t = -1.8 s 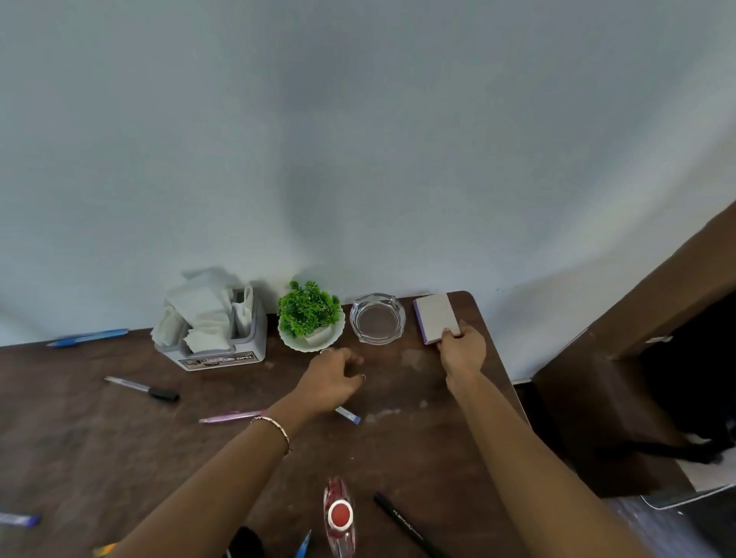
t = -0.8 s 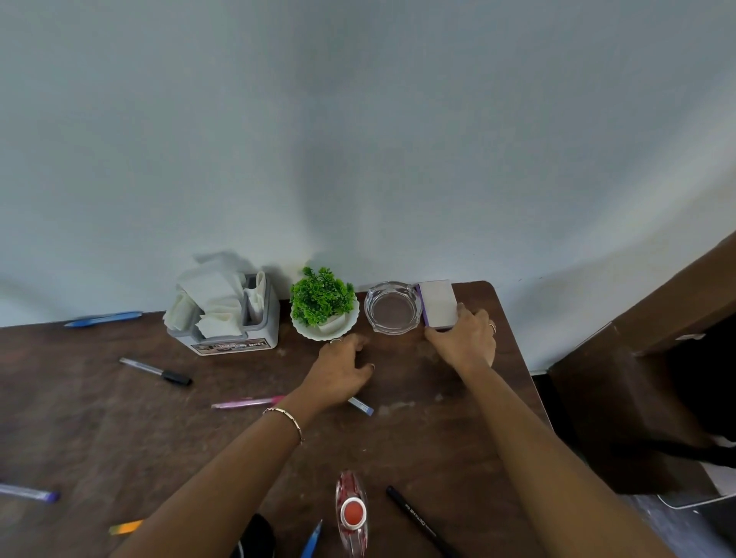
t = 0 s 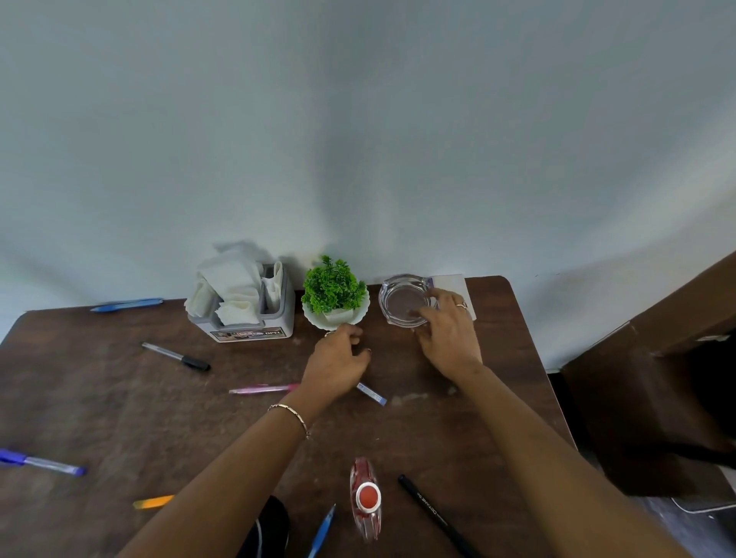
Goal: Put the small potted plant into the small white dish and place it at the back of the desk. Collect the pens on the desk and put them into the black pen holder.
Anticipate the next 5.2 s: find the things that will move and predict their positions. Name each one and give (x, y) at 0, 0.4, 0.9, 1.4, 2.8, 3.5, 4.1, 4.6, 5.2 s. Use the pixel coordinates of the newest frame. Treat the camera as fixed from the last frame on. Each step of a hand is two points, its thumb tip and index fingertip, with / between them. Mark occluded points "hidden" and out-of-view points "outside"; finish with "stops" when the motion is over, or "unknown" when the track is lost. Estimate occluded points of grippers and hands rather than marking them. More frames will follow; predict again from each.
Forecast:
black mesh pen holder: (267, 530) (267, 530) (267, 530) (267, 530) outside (176, 521) (271, 438) stops
clear pen with black cap: (176, 356) (176, 356) (176, 356) (176, 356) (176, 356) (176, 356) (176, 356) (176, 356) (151, 355)
left hand: (367, 349)/(361, 333) (317, 323)/(327, 331) (317, 326)/(327, 317) (319, 322)/(330, 324) outside outside/(150, 494) (285, 485)/(252, 410) (129, 448)/(99, 419) (84, 334)/(92, 302)
right hand: (420, 333)/(415, 315) (418, 329)/(407, 320) (404, 343)/(408, 302) (443, 325)/(457, 300) outside/(189, 502) outside/(232, 528) outside/(281, 512) (98, 557)/(110, 524) (155, 385)/(166, 343)

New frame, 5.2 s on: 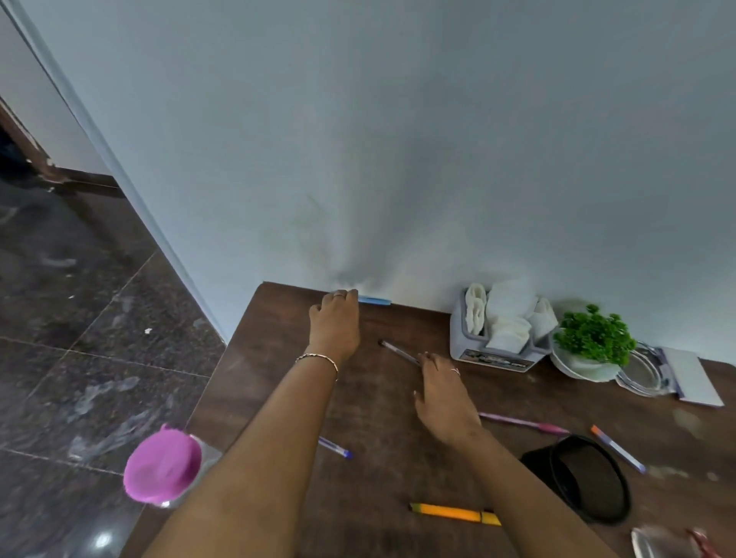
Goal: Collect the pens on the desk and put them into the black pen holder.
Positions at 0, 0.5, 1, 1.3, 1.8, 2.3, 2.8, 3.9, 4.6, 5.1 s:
light blue pen: (366, 299) (365, 312) (427, 352) (557, 411) (579, 456) (604, 488) stops
clear pen with black cap: (405, 354) (408, 348) (547, 396) outside (662, 497) (681, 503) (681, 503) (681, 503) hidden hidden
pink pen: (524, 422) (524, 422) (524, 422) (524, 422) (524, 422) (524, 422) (520, 421) (580, 448) (569, 457) (569, 457)
left hand: (347, 319)/(352, 290) (343, 308)/(350, 296) (428, 357)/(430, 349) (566, 411)/(552, 393) (571, 440)/(559, 425) (509, 407)/(516, 387) (510, 423)/(508, 403) (575, 449)/(573, 359) (559, 445)/(577, 408) (465, 444)/(462, 403)
right hand: (415, 386)/(421, 347) (418, 366)/(421, 354) (547, 399)/(559, 386) (725, 454)/outside (623, 448)/(631, 438) (647, 442)/(635, 414) outside/(644, 517) (631, 504)/(639, 449) (611, 492)/(591, 433) (625, 499)/(638, 437)

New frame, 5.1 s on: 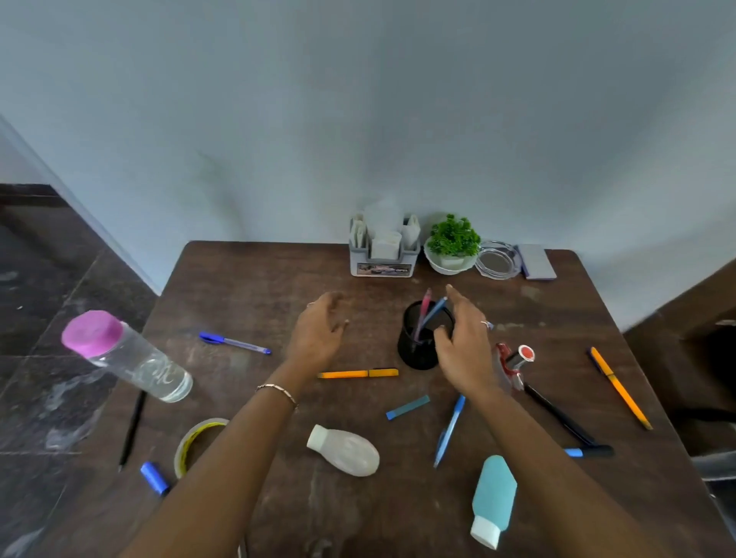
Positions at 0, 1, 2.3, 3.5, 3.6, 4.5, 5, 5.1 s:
clear pen with blue cap: (235, 343) (265, 313) (439, 305) (447, 317) stops
black pencil: (132, 429) (132, 429) (132, 429) (130, 406) (129, 409) (94, 472) (51, 517) (55, 503)
black marker with blue cap: (155, 479) (155, 479) (155, 479) (155, 479) (155, 479) (186, 500) (152, 497) (153, 481)
left hand: (344, 321)/(341, 295) (261, 320)/(260, 312) (380, 336)/(381, 332) (144, 419)/(145, 439) (120, 431)/(109, 443) (71, 476)/(85, 478) (40, 536)/(48, 520) (43, 526)/(50, 506)
right hand: (442, 327)/(450, 286) (316, 348)/(308, 339) (456, 287)/(449, 277) (221, 405)/(211, 391) (209, 423)/(195, 417) (143, 508)/(163, 477) (115, 483)/(144, 481) (120, 466)/(140, 471)

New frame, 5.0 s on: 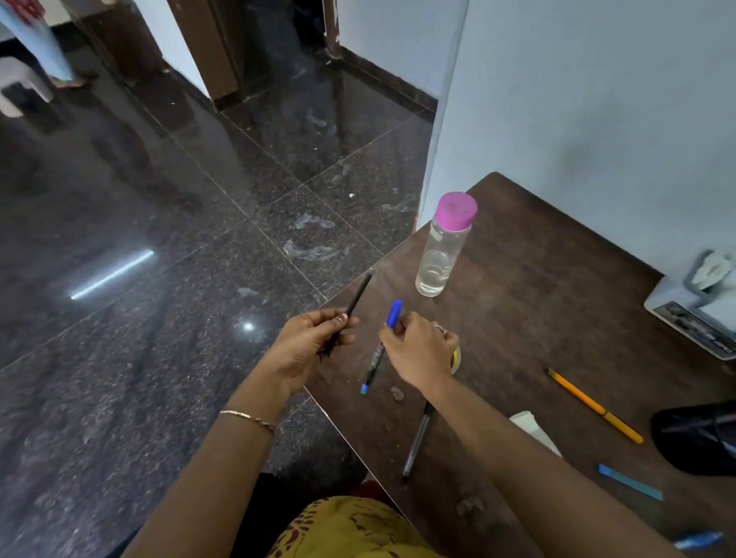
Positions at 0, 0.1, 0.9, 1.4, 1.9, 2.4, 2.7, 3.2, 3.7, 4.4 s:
black pencil: (348, 311) (358, 306) (696, 363) outside outside outside stops
black marker with blue cap: (381, 346) (393, 339) outside outside outside outside stops
orange pen: (595, 405) (595, 405) (595, 405) (595, 405) (595, 405) (605, 415) (603, 414) outside (724, 434) (720, 427)
left hand: (346, 319)/(351, 312) (355, 316)/(359, 306) (726, 382)/(716, 371) outside outside (617, 427)/(616, 390) (602, 406)/(608, 399) outside outside outside
right hand: (386, 322)/(398, 336) (400, 316)/(406, 329) outside outside outside outside (727, 533)/(724, 516) outside outside outside

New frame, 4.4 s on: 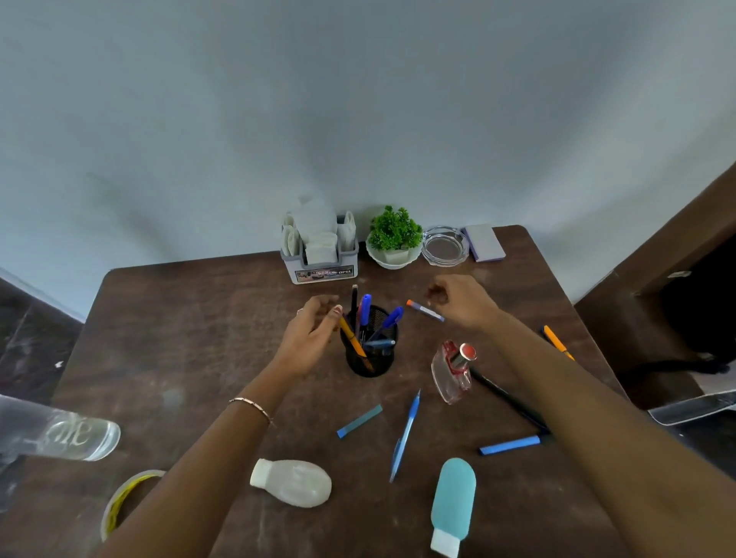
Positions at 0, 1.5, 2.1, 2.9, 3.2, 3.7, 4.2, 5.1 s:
small lead case with orange cap: (425, 309) (373, 305) hidden hidden hidden hidden hidden hidden
black pen: (508, 399) (508, 399) (508, 399) (528, 410) (535, 413) (550, 380) (367, 322) (347, 327)
orange pen with blue clip: (557, 342) (557, 342) (557, 342) (578, 359) (575, 357) (613, 359) (477, 311) (380, 309)
left hand: (337, 307)/(339, 299) (304, 326)/(322, 330) (371, 382)/(373, 385) (508, 412)/(533, 389) (518, 402)/(523, 397) (557, 370)/(554, 332) (363, 314)/(341, 274) (350, 332)/(350, 308)
right hand: (433, 302)/(431, 299) (377, 302)/(372, 294) (447, 305)/(440, 295) (578, 377)/(584, 375) (590, 379)/(582, 371) (591, 378)/(644, 314) (479, 295)/(509, 257) (373, 306)/(376, 276)

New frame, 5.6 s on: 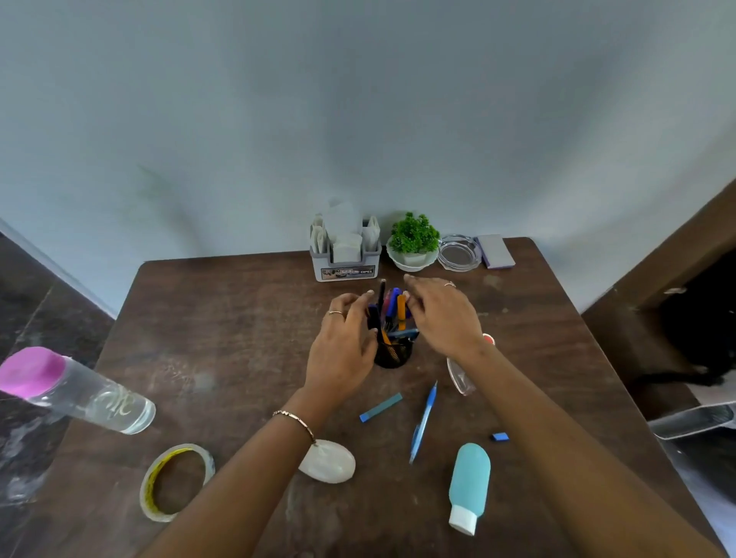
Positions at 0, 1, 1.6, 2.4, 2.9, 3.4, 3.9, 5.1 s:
blue mechanical pen: (423, 421) (428, 407) (410, 403) (373, 308) (381, 328) (379, 334) (379, 334) hidden
blue pen with black cap: (500, 436) (516, 418) (498, 396) (411, 306) (399, 317) hidden hidden hidden
small teal lead case: (381, 406) (381, 406) (381, 406) (381, 406) (381, 406) (381, 406) (385, 415) (393, 315)
left hand: (372, 332)/(369, 292) (433, 424)/(423, 415) (422, 417)/(413, 406) (375, 314)/(364, 262) (376, 333)/(383, 305) (377, 374)/(359, 356) (370, 412)/(367, 402) (396, 302)/(398, 292)
right hand: (408, 291)/(407, 272) (563, 449)/(565, 434) (558, 409)/(548, 395) (421, 294)/(418, 288) (400, 297)/(392, 277) (425, 314)/(424, 283) (434, 406)/(430, 393) (433, 395)/(429, 383)

